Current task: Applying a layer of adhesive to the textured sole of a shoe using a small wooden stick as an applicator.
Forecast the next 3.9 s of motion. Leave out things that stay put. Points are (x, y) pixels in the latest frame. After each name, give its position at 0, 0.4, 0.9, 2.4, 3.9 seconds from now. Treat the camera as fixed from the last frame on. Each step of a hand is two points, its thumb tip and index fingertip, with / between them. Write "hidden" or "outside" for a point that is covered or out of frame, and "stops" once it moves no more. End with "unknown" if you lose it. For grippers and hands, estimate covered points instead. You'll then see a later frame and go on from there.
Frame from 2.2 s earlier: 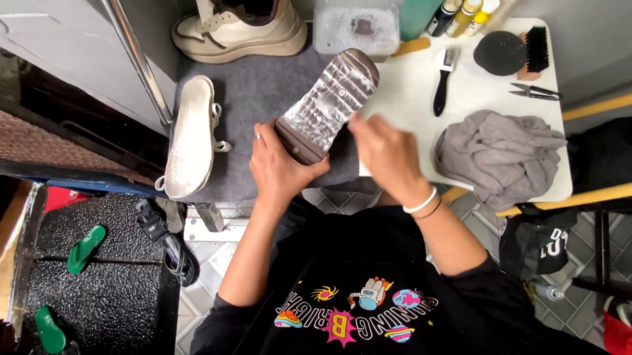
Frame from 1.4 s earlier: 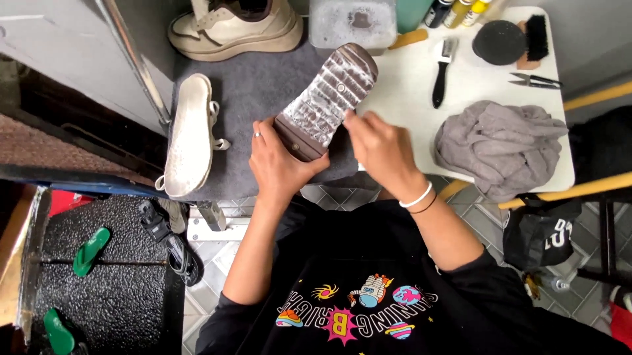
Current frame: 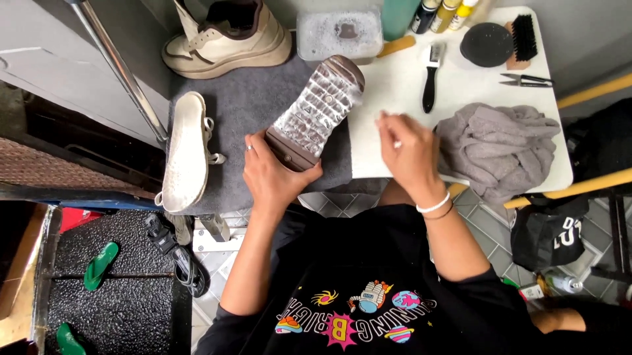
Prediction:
shoe with brown textured sole: (315, 112) (315, 111) (313, 112) (317, 110) (313, 132)
clear-handled toothbrush: (375, 112) (355, 109) (354, 115) (391, 73) (392, 94)
left hand: (322, 167)/(269, 135) (322, 167)/(269, 135) (323, 168)/(267, 134) (321, 164)/(269, 132) (295, 174)/(266, 123)
right hand: (380, 118)/(379, 124) (360, 119)/(357, 124) (358, 127)/(357, 130) (402, 86)/(395, 83) (403, 98)/(408, 108)

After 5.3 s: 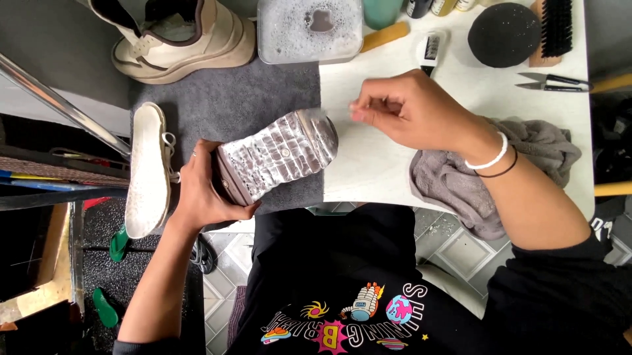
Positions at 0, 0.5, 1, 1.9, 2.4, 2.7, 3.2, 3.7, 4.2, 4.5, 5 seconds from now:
shoe with brown textured sole: (276, 156) (277, 155) (277, 154) (272, 149) (271, 146) (271, 144) (270, 144) (271, 146) stops
clear-handled toothbrush: (346, 107) (340, 123) (357, 110) (358, 119) (354, 128) (354, 111) (353, 121) (353, 119) (353, 112) (346, 125) (345, 101)
right hand: (355, 114)/(364, 124) (360, 124)/(367, 134) (368, 111)/(375, 119) (365, 120)/(374, 128) (363, 128)/(372, 134) (364, 116)/(371, 120) (363, 124)/(374, 131) (363, 122)/(374, 133) (360, 113)/(368, 123) (354, 123)/(365, 133) (360, 106)/(361, 109)

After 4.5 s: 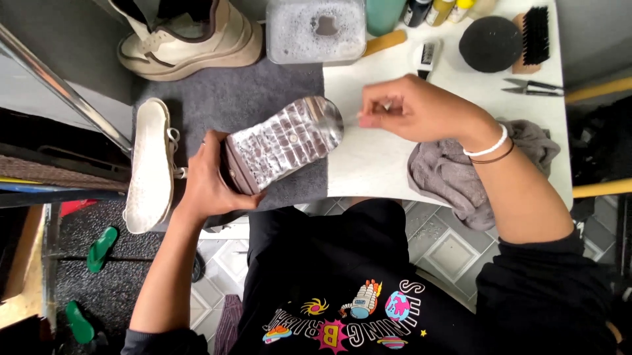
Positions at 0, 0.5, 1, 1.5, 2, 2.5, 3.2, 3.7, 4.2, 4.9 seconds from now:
clear-handled toothbrush: (355, 119) (347, 103) (304, 168) (313, 165) (342, 157) (320, 179) (337, 177) (287, 192) (335, 160) (346, 96)
left hand: (262, 195)/(230, 139) (262, 200)/(226, 144) (290, 202)/(232, 165) (290, 207)/(231, 167) (289, 208)/(230, 167) (289, 205)/(229, 166) (288, 203)/(229, 168) (286, 205)/(227, 168) (285, 208)/(225, 166) (276, 206)/(220, 163)
right hand: (363, 118)/(373, 126) (370, 101)/(371, 104) (322, 169)/(318, 173) (325, 161)/(324, 165) (357, 157)/(357, 161) (332, 180)/(331, 184) (344, 167)/(342, 171) (301, 195)/(302, 194) (353, 159)/(351, 161) (368, 96)/(365, 93)

